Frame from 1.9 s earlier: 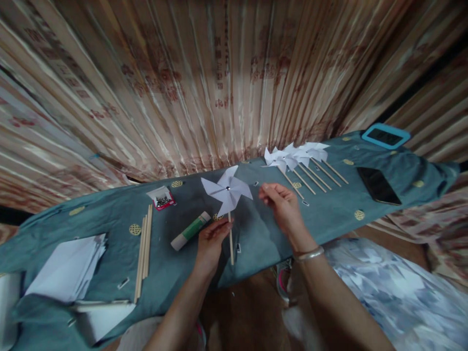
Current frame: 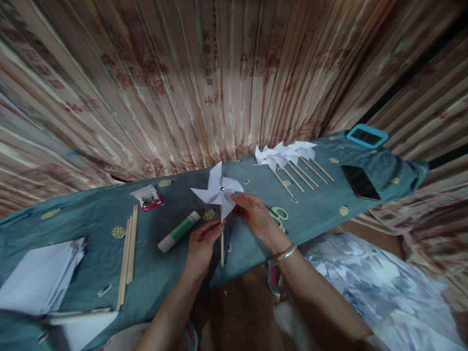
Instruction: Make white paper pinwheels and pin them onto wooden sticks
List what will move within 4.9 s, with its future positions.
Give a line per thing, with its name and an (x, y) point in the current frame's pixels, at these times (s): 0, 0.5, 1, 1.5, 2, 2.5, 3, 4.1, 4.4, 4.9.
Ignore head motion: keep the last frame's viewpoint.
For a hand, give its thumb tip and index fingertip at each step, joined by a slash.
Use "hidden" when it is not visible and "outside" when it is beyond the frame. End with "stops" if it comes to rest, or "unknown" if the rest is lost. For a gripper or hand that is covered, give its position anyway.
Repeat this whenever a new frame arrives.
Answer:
white paper pinwheel on a wooden stick: (222, 196) (222, 196) (234, 202) (230, 200) (227, 198) (226, 198) (225, 197) (226, 198) (224, 198) (222, 197)
left hand: (226, 224)/(224, 221) (226, 224)/(223, 220) (234, 231)/(232, 228) (231, 228)/(229, 225) (230, 227)/(227, 223) (230, 227)/(227, 224) (229, 226)/(225, 222) stops
right hand: (231, 196)/(233, 203) (245, 184)/(246, 197) (248, 180)/(243, 189) (242, 187)/(243, 194) (239, 191)/(238, 198) (237, 194)/(237, 199) (241, 186)/(238, 197) (241, 190)/(245, 194) (239, 193)/(243, 200) (235, 198)/(242, 207)

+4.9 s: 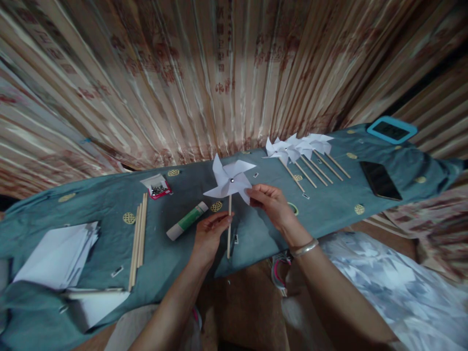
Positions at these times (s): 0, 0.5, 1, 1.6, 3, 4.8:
white paper pinwheel on a wooden stick: (231, 188) (231, 187) (232, 188) (219, 181) (269, 155) (269, 160)
left hand: (235, 217)/(232, 213) (235, 216)/(231, 213) (235, 217)/(232, 213) (224, 210)/(222, 206) (223, 214)/(223, 208) unknown
right hand: (245, 190)/(252, 200) (240, 195)/(247, 205) (231, 203)/(237, 211) (216, 234)/(221, 238) (281, 182)/(284, 182) (219, 202)/(223, 205)

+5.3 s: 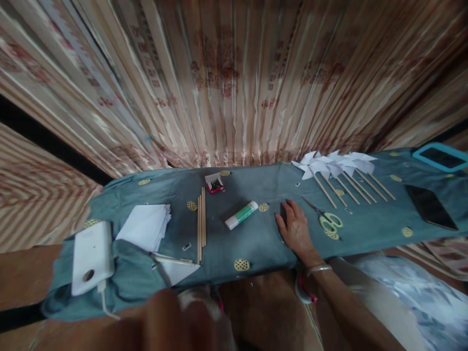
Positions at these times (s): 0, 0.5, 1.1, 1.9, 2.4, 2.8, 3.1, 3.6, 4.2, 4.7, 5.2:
square sheet of white paper: (143, 226) (143, 226) (143, 226) (145, 227) (186, 224) (318, 247) (298, 225) (294, 221) (287, 212) (294, 221) (298, 227)

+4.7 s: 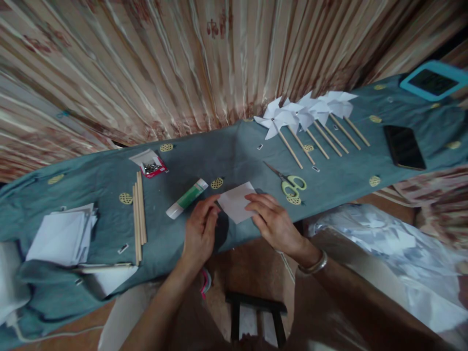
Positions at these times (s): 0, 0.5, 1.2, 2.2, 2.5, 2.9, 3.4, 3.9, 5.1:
square sheet of white paper: (238, 202) (246, 206) (244, 203) (242, 202) (242, 202) (242, 202) (245, 203) (246, 205) (243, 213)
left hand: (219, 210)/(221, 197) (233, 218)/(238, 214) (230, 213)/(233, 207) (248, 234)/(252, 215) (250, 236)/(252, 214) (250, 238)/(252, 213) (250, 237)/(252, 213) (231, 241)/(232, 217) (236, 226)/(242, 223)
right hand: (253, 212)/(245, 211) (255, 223)/(249, 218) (255, 203)/(253, 204) (254, 197)/(255, 200) (254, 197)/(255, 199) (254, 197)/(254, 199) (252, 203)/(256, 192) (269, 204)/(267, 195) (251, 224)/(248, 225)

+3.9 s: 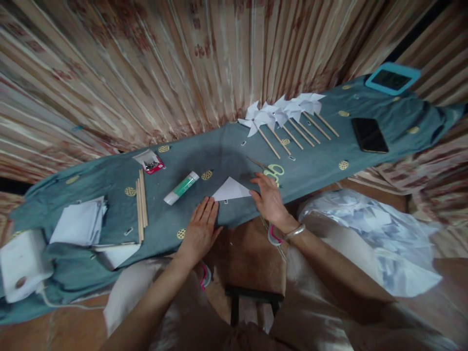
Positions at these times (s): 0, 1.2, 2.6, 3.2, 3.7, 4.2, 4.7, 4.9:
square sheet of white paper: (231, 191) (227, 195) (225, 200) (224, 197) stops
left hand: (220, 224)/(219, 202) (221, 206)/(226, 204) (214, 207)/(215, 199) (237, 226)/(235, 203) stops
right hand: (252, 190)/(249, 183) (233, 203)/(232, 207) (236, 195)/(236, 198) (236, 192)/(235, 196) (235, 192)/(235, 196) (235, 192)/(235, 196) (235, 199)/(236, 193) (235, 199)/(236, 193)

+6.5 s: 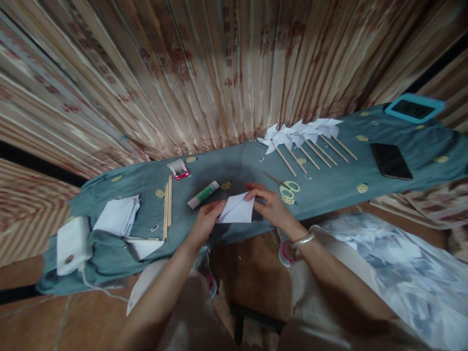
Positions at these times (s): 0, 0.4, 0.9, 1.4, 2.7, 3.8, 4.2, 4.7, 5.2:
square sheet of white paper: (237, 209) (239, 198) (220, 192) (216, 186) (203, 172) (215, 173) (218, 175) stops
scissors with light green handles: (284, 187) (284, 187) (281, 184) (273, 186) (238, 191) (247, 206) stops
left hand: (227, 201)/(229, 203) (232, 199)/(231, 202) (218, 193)/(216, 193) (212, 189)/(211, 189) (202, 176)/(200, 175) (213, 176)/(210, 176) (214, 179)/(213, 180) stops
right hand: (252, 202)/(246, 201) (252, 195)/(246, 194) (284, 182)/(281, 179) (278, 191)/(277, 185) (240, 190)/(240, 196) (246, 216)/(239, 210) stops

